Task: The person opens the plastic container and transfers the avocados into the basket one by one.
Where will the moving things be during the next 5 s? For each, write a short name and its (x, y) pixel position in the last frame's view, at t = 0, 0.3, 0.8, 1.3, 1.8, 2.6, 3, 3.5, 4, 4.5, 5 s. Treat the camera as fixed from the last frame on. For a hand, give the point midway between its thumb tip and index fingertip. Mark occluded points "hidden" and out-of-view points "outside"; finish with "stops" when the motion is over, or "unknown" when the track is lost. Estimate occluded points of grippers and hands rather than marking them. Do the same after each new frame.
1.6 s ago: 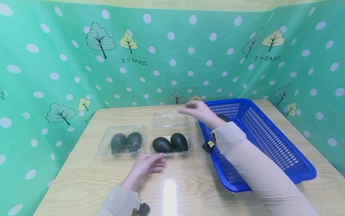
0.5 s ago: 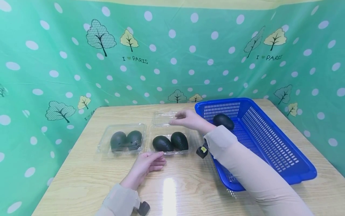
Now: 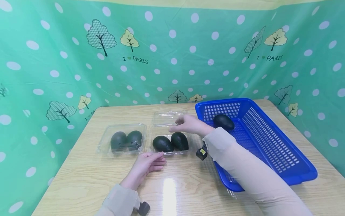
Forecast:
dark green avocado: (180, 141) (180, 141) (180, 141) (180, 141) (180, 141) (179, 141) (179, 139) (180, 134) (181, 128) (182, 123) (186, 119)
right hand: (170, 127) (171, 130) (173, 134) (174, 136) (175, 142) (174, 141) (173, 137) (174, 132) (175, 125) (177, 121) (181, 115)

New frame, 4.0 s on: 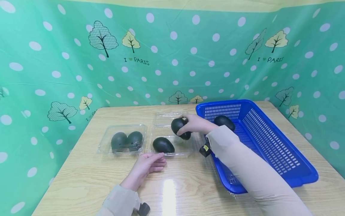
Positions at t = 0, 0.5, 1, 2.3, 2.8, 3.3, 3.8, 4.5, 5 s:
dark green avocado: (181, 128) (182, 124) (186, 120) (201, 115) (206, 116) (211, 117) (213, 121) (215, 125) (214, 125)
right hand: (175, 126) (177, 122) (182, 116) (197, 112) (202, 113) (208, 114) (210, 118) (210, 122) (210, 123)

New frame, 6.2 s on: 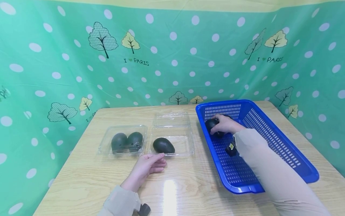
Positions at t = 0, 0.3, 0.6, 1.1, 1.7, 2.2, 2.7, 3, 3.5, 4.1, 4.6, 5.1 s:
right hand: (210, 126) (210, 127) (210, 128) (210, 128) (210, 128) (209, 128) (209, 127) (208, 125) (204, 119) (197, 114) (192, 114) (185, 114)

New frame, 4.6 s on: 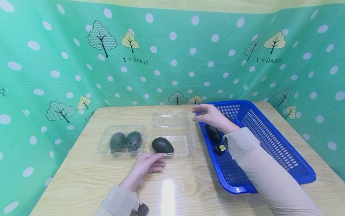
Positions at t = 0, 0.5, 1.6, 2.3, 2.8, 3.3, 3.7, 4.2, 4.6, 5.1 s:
right hand: (191, 114) (185, 114) (177, 123) (171, 129) (166, 134) (163, 140) (161, 143) (161, 146) stops

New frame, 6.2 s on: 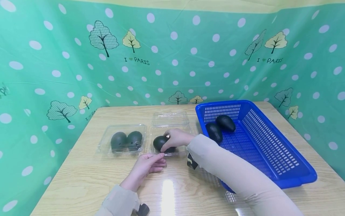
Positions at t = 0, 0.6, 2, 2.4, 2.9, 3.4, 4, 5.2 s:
dark green avocado: (164, 144) (164, 142) (166, 133) (168, 129) (172, 125) (177, 123) (184, 120) (196, 119)
right hand: (160, 145) (159, 143) (163, 132) (164, 127) (169, 123) (175, 121) (182, 118) (195, 116)

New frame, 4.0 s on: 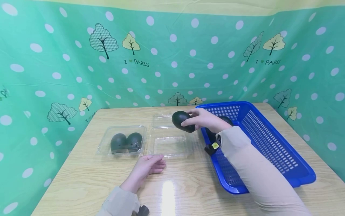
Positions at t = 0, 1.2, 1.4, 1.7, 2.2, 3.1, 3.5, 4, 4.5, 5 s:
dark green avocado: (183, 121) (195, 120) (197, 120) (200, 120) (206, 121) (214, 124) (217, 125) (222, 126) (225, 127) (229, 130)
right hand: (182, 119) (194, 117) (196, 117) (199, 117) (206, 118) (215, 120) (217, 121) (222, 122) (225, 125) (229, 127)

